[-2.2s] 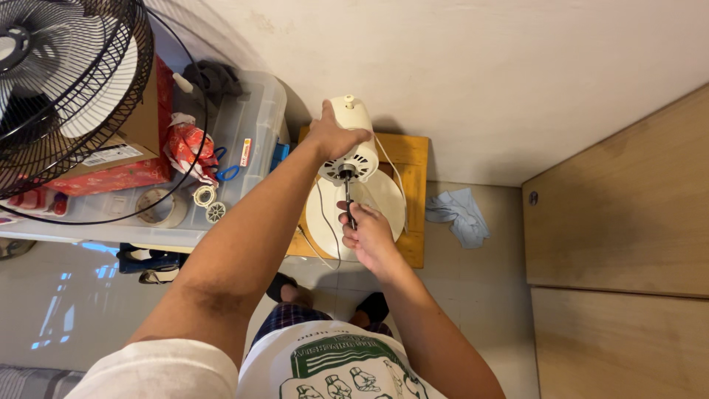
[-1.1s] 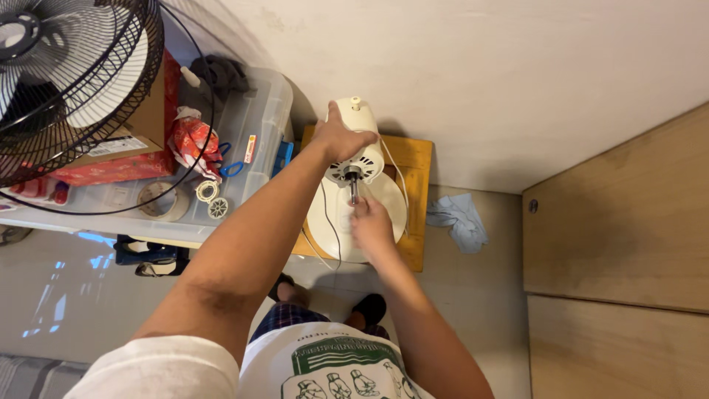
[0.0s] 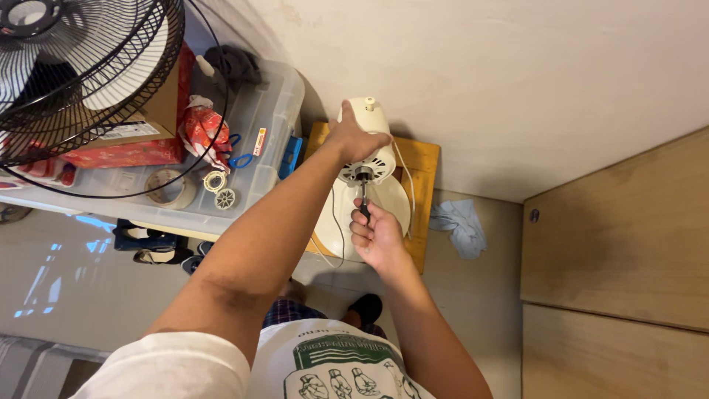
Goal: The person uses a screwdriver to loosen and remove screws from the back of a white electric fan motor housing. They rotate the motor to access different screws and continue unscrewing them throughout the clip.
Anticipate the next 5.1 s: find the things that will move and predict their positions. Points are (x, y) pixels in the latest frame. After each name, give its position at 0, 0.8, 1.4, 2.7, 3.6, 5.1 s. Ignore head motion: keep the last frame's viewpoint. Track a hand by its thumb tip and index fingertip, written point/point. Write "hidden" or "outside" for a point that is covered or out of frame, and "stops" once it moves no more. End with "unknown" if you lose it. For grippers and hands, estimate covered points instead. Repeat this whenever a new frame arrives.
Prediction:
left hand: (387, 142)/(337, 100) (386, 143)/(336, 100) (384, 141)/(334, 99) (371, 134)/(377, 148) (369, 136)/(373, 148) (366, 133)/(366, 149)
right hand: (368, 203)/(360, 204) (365, 197)/(354, 197) (364, 202)/(358, 200) (362, 201)/(361, 187) (372, 207)/(352, 210) (369, 203)/(354, 202)

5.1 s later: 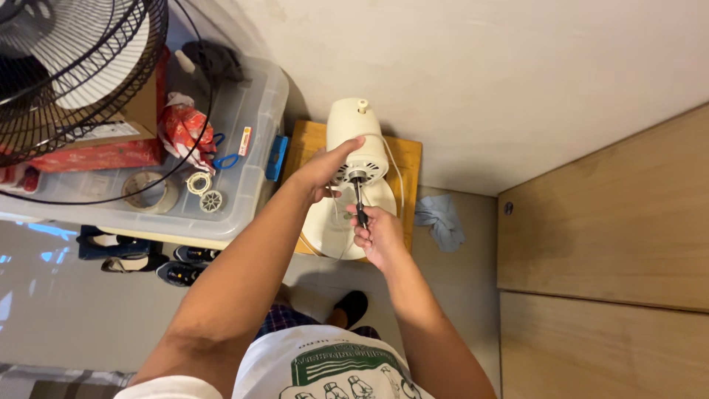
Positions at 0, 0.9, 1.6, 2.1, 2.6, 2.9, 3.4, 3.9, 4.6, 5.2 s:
white fan body with motor housing and round base: (356, 173) (355, 173) (358, 171) (366, 172) (375, 170) (376, 169) (375, 171) (377, 170) (360, 175) (345, 181)
left hand: (363, 140)/(360, 155) (363, 141)/(360, 152) (364, 139)/(363, 150) (368, 137)/(366, 148) (372, 133)/(374, 146) (373, 132)/(374, 146) (373, 133)/(372, 148) (375, 133)/(374, 148) (349, 217)/(352, 226) (352, 211)/(355, 216)
right hand: (363, 210)/(348, 209) (357, 213)/(361, 209) (368, 212)/(359, 213) (371, 216)/(356, 214) (373, 209)/(355, 209) (371, 208)/(353, 208) (373, 208)/(355, 208) (374, 207)/(358, 206) (360, 213)/(359, 216) (362, 222)/(346, 226)

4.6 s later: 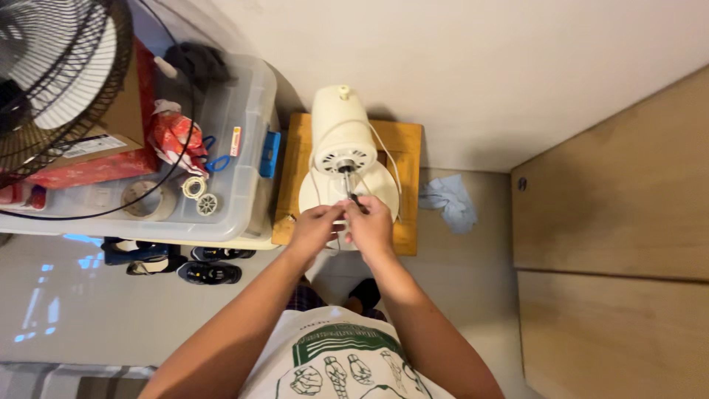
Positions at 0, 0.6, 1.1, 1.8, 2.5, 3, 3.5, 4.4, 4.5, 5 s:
black-handled screwdriver: (354, 199) (345, 212) (340, 208) (334, 216) (334, 219) (337, 217) (337, 213) (338, 218) stops
white fan body with motor housing and round base: (346, 163) (331, 171) (322, 173) stops
left hand: (338, 207)/(343, 215) (340, 200)/(344, 205) (338, 194)/(341, 200) (332, 198)/(335, 202) (332, 198)/(335, 202) (334, 196)/(337, 202) (333, 195)/(341, 200) (334, 198)/(336, 205) stops
right hand: (347, 202)/(348, 204) (350, 210)/(336, 216) (341, 215)/(336, 216) (340, 217)/(326, 226) (340, 218)/(325, 225) (341, 218)/(331, 228) (334, 217)/(334, 223) stops

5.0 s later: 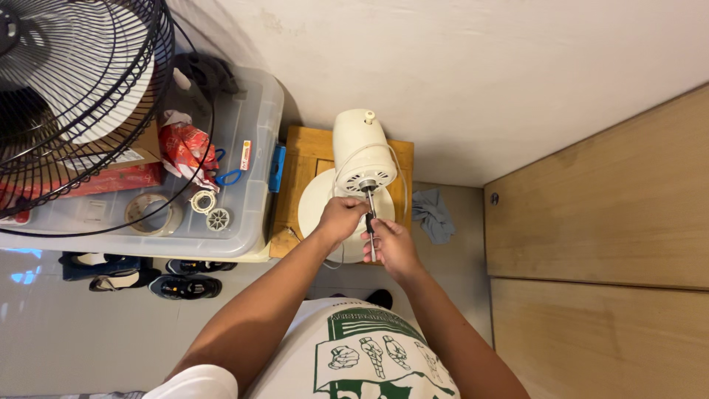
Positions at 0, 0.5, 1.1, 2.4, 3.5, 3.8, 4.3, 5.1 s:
black-handled screwdriver: (369, 224) (371, 222) (383, 215) (366, 206) (367, 203) (367, 207) (362, 213) (357, 222)
white fan body with motor housing and round base: (359, 182) (359, 181) (378, 174) (374, 166) (373, 167) (371, 170) (363, 176) (343, 183)
left hand: (367, 206)/(369, 214) (366, 211)/(368, 220) (398, 137)/(341, 95) (388, 130)/(361, 106) (391, 133)/(341, 97) (389, 137)/(331, 98) (384, 141)/(324, 99) (349, 206)/(352, 211)
right hand: (373, 221)/(368, 227) (372, 220)/(368, 223) (391, 210)/(372, 210) (372, 202)/(358, 205) (372, 200)/(361, 202) (372, 201)/(364, 208) (366, 212)/(354, 216) (354, 220)/(353, 216)

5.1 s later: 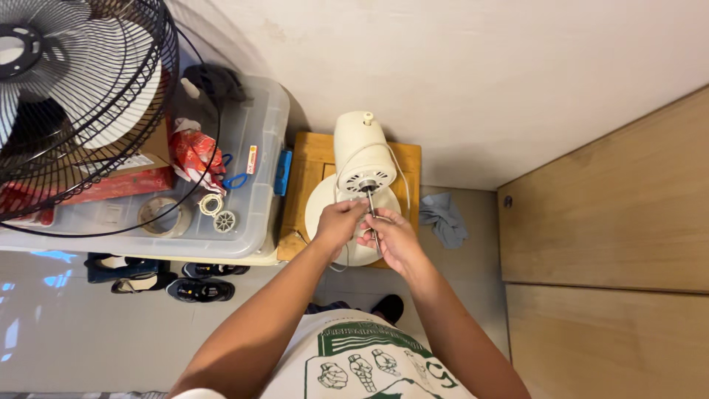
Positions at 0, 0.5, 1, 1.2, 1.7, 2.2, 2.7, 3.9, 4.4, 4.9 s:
right hand: (370, 217)/(369, 214) (378, 229)/(369, 233) (377, 247)/(372, 251) (384, 241)/(374, 248) (384, 238)/(372, 245) (380, 237)/(375, 244) (383, 239)/(375, 242) (382, 228)/(366, 234) (383, 227)/(366, 233) (384, 227)/(373, 229)

